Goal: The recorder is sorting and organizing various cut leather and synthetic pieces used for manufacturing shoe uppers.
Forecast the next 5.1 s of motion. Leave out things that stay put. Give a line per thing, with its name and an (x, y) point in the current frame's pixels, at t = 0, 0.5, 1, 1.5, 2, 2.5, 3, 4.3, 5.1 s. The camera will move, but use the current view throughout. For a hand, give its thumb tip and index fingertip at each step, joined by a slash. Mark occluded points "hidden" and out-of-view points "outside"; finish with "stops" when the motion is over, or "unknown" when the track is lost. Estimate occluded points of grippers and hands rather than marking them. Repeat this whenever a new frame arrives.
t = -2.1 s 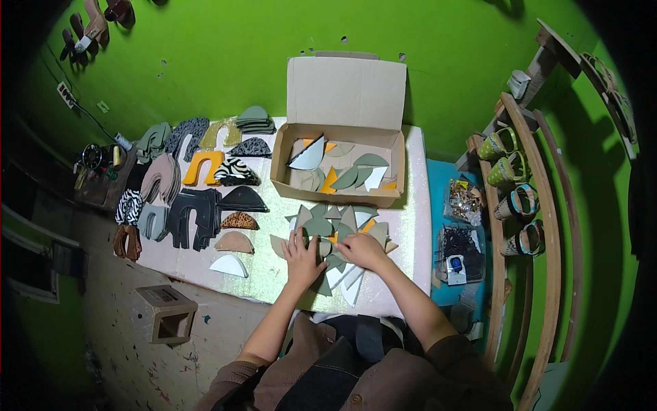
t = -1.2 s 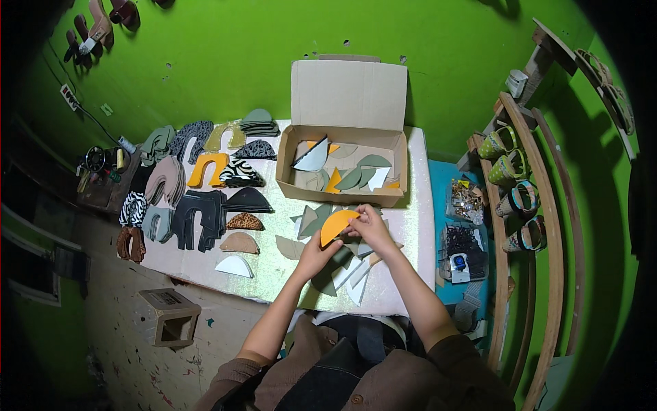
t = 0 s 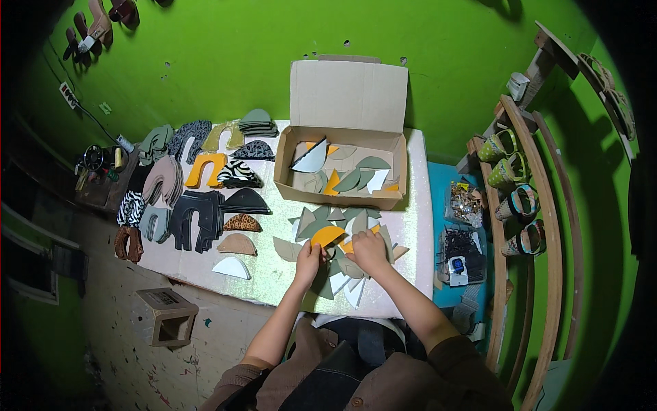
yellow half-moon leather piece: (326, 236) (325, 237) (311, 228) (312, 231) (312, 233) (314, 244) (279, 239) (236, 270) (196, 265)
yellow half-moon leather piece: (375, 229) (375, 229) (371, 227) (366, 224) (362, 221) hidden hidden hidden hidden
left hand: (318, 242)/(322, 246) (316, 243)/(320, 246) (305, 237)/(310, 241) unknown
right hand: (348, 255)/(356, 243) (351, 247)/(356, 243) (356, 232)/(354, 227) (362, 240)/(357, 236) (371, 224)/(371, 214) (320, 239)/(318, 231) (286, 249)/(283, 228) (255, 280)/(254, 259) (216, 275)/(215, 259)

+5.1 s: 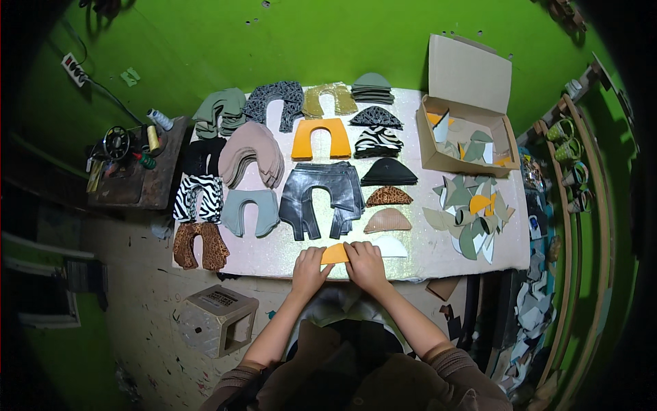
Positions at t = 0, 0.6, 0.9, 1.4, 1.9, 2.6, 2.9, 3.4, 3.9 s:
yellow half-moon leather piece: (336, 255) (336, 253) (334, 252) (336, 251) (351, 252) stops
yellow half-moon leather piece: (479, 203) (479, 203) (479, 203) (479, 203) (479, 203) (468, 205) (467, 206) (457, 207) (455, 203)
left hand: (332, 264)/(325, 248) (330, 261)/(324, 244) (327, 263)/(322, 248) (328, 260)/(324, 247) (352, 253)/(351, 241) (454, 219)/(452, 211) (456, 217)/(449, 208) (449, 209)/(447, 204) (444, 205)/(442, 199)
right hand: (349, 261)/(348, 243) (350, 260)/(350, 242) (350, 260)/(349, 243) (351, 259)/(350, 245) (368, 251)/(366, 244) (474, 207)/(468, 194) (472, 212)/(466, 197) (480, 207)/(479, 192) (479, 203)/(479, 191)

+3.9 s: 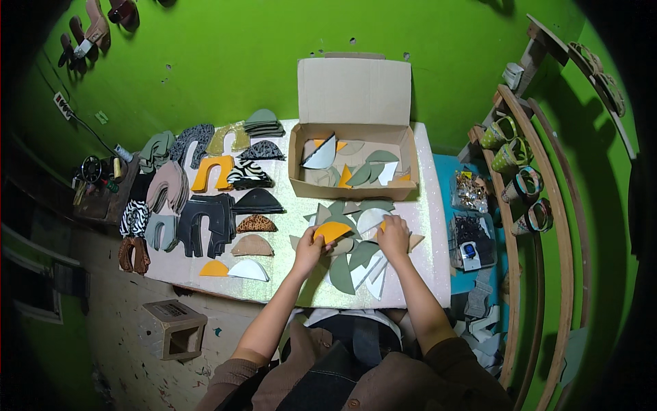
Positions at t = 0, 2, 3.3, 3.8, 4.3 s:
yellow half-moon leather piece: (332, 231) (247, 255) (221, 269) (218, 268) (212, 270)
left hand: (321, 233)/(324, 227) (243, 256)/(251, 253) (218, 279)/(216, 264) (218, 280)/(218, 272) (249, 269)/(249, 261)
right hand: (380, 230)/(382, 217) (256, 266)/(252, 245) (232, 281)/(231, 262) (230, 279)/(230, 274) (257, 270)/(255, 263)

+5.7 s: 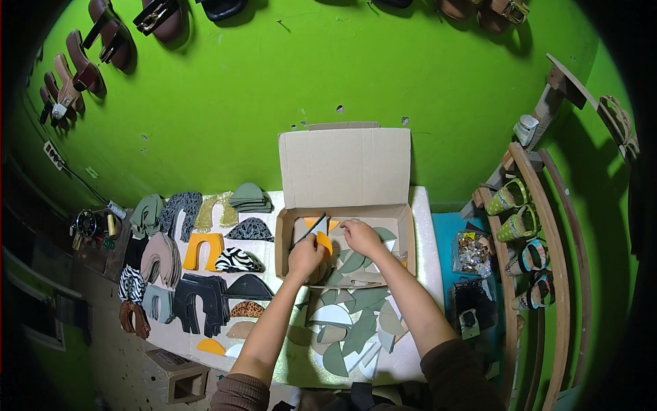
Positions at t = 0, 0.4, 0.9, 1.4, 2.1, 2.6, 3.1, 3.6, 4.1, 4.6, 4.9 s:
yellow half-moon leather piece: (324, 242) (312, 242) (312, 237) (316, 246) (353, 283) (339, 298) (257, 315) hidden hidden hidden hidden
yellow half-moon leather piece: (321, 223) (321, 223) (337, 226) (356, 229) (357, 286) (341, 303) (254, 318) (206, 336) (210, 346) stops
left hand: (322, 244)/(317, 242) (305, 240)/(305, 237) (303, 238)/(308, 236) (306, 242)/(312, 240) (338, 263)/(348, 264) (328, 281)/(338, 280) (251, 311)/(253, 305) (206, 336)/(206, 331) (214, 345)/(212, 338) (219, 352)/(214, 336) (224, 360)/(221, 343)
right hand: (342, 232)/(341, 226) (332, 229)/(337, 226) (332, 237)/(335, 232) (370, 219)/(369, 217) (350, 260)/(351, 253) (328, 275)/(329, 268) (263, 319)/(265, 308) (225, 335)/(224, 327) (233, 349)/(234, 338) (228, 352)/(226, 339) (227, 358)/(226, 346)

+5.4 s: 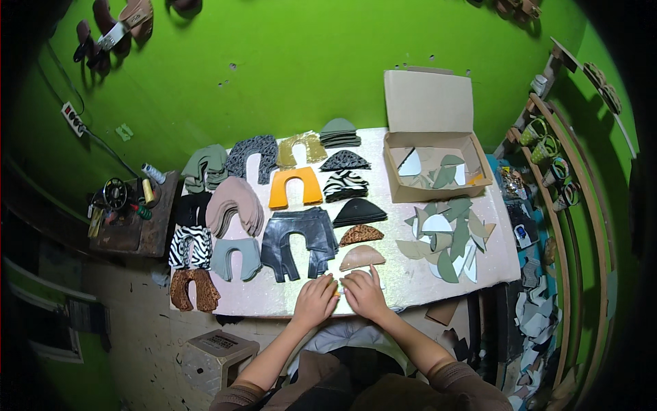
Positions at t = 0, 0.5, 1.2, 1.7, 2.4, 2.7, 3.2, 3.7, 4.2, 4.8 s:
yellow half-moon leather piece: (476, 179) (476, 179) (458, 171) (446, 166) (461, 193) (443, 208) (388, 244) (328, 281) (317, 290) (319, 291)
left hand: (338, 298)/(335, 282) (419, 258)/(420, 243) (444, 181)/(444, 172) (445, 179)/(442, 175) (444, 199)/(441, 196) (429, 208)/(428, 207) (376, 237)/(380, 237) (320, 284)/(319, 276) (312, 301)/(305, 282) (314, 302)/(310, 282)
right hand: (347, 291)/(343, 280) (434, 252)/(430, 243) (460, 183)/(457, 184) (456, 178)/(454, 175) (463, 187)/(464, 173) (457, 200)/(455, 195) (397, 240)/(394, 230) (337, 284)/(337, 271) (329, 297)/(328, 280) (328, 302)/(326, 281)

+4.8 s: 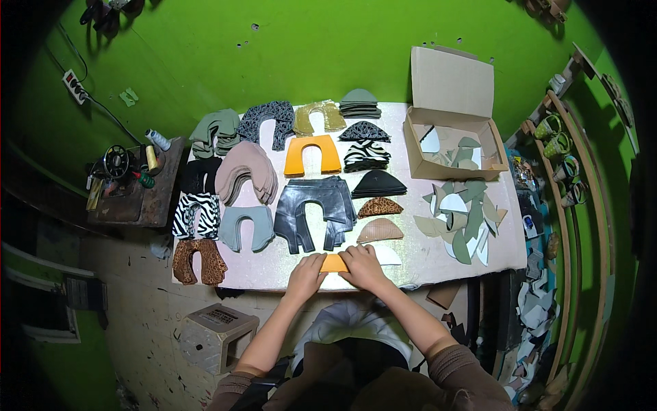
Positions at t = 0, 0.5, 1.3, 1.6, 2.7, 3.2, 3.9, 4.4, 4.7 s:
olive green half-moon leather piece: hidden hidden hidden hidden (446, 225) (458, 212) (451, 224) (446, 222) (438, 218)
left hand: (327, 275)/(325, 254) (321, 275)/(316, 259) (323, 274)/(319, 255) (330, 280)/(325, 257) (440, 237)/(438, 225) (459, 221)/(458, 217) (445, 221)/(435, 214) (446, 225)/(441, 224) (431, 219)/(431, 221)
right hand: (342, 276)/(341, 253) (343, 274)/(342, 254) (340, 273)/(340, 252) (340, 281)/(341, 257) (455, 235)/(450, 221) (458, 216)/(452, 207) (458, 227)/(451, 220) (458, 218)/(455, 216) (461, 233)/(455, 218)

